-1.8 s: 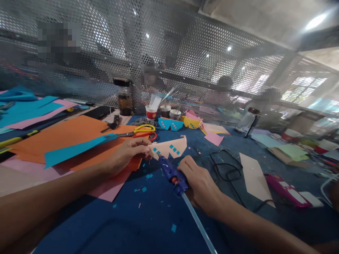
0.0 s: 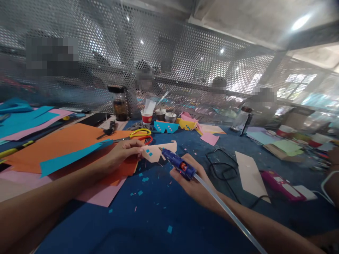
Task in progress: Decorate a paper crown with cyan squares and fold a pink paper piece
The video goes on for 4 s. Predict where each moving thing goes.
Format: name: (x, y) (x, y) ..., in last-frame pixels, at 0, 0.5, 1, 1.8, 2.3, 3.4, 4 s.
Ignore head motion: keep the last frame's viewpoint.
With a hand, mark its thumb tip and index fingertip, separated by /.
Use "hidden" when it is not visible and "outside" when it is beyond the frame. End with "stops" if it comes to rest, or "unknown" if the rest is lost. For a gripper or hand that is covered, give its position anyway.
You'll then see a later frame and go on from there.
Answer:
blue hot glue gun: (179, 164) (170, 171) stops
right hand: (173, 170)/(179, 174) (166, 179)/(176, 183) stops

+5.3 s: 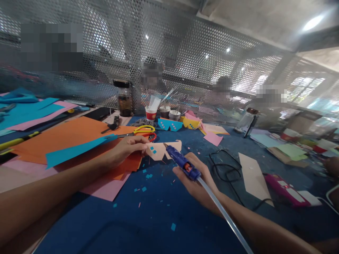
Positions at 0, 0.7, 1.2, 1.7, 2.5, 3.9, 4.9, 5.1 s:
blue hot glue gun: (183, 162) (177, 174) (171, 182) (169, 182) (168, 182) (173, 174) (170, 174) (170, 174)
right hand: (175, 168)/(182, 175) (169, 186)/(179, 185) (166, 194)/(177, 191) (166, 196)/(176, 192) (166, 196)/(172, 189) (173, 180)/(176, 178) stops

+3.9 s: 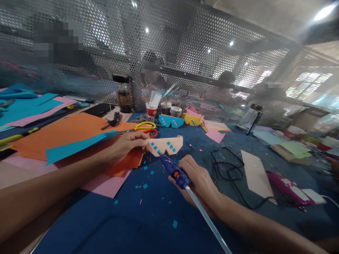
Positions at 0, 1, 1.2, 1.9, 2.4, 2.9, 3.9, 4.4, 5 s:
blue hot glue gun: (174, 171) (172, 171) (171, 171) (173, 172) (171, 171) (172, 171) (202, 141) (197, 143) (195, 146)
right hand: (175, 177)/(178, 175) (177, 177)/(177, 175) (175, 176)/(177, 176) (177, 177)/(178, 176) (175, 176)/(177, 175) (176, 177)/(177, 175) (193, 145)/(197, 147) (198, 150)/(200, 145) (193, 153)/(197, 147)

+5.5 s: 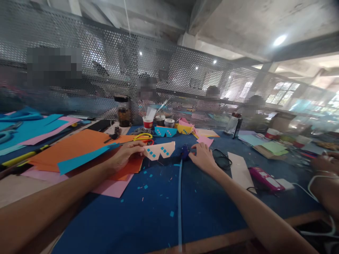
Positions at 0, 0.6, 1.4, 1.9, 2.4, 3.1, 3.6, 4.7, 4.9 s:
left hand: (145, 149)/(145, 150) (147, 151)/(147, 152) (148, 151)/(150, 147) (148, 153)/(150, 148) (149, 152)/(152, 147) stops
right hand: (190, 153)/(191, 150) (177, 146)/(173, 144) (176, 150)/(175, 145) stops

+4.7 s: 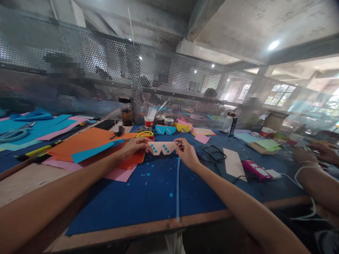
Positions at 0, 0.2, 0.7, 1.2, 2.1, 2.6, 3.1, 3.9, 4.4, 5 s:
left hand: (150, 143)/(152, 141) (150, 143)/(153, 141) (151, 146)/(152, 143) (153, 150)/(153, 140) (154, 152)/(154, 140) (154, 153)/(154, 139) (156, 153)/(154, 139) (157, 153)/(155, 139) (155, 152)/(154, 140) (154, 152)/(155, 140)

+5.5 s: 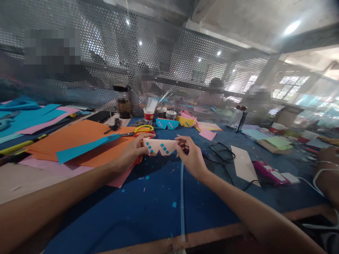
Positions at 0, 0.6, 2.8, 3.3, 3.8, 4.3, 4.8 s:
left hand: (151, 152)/(155, 136) (153, 151)/(155, 136) (150, 148)/(156, 138) (150, 148)/(155, 138) (149, 147)/(155, 139) (150, 146)/(155, 139) (151, 144)/(155, 139)

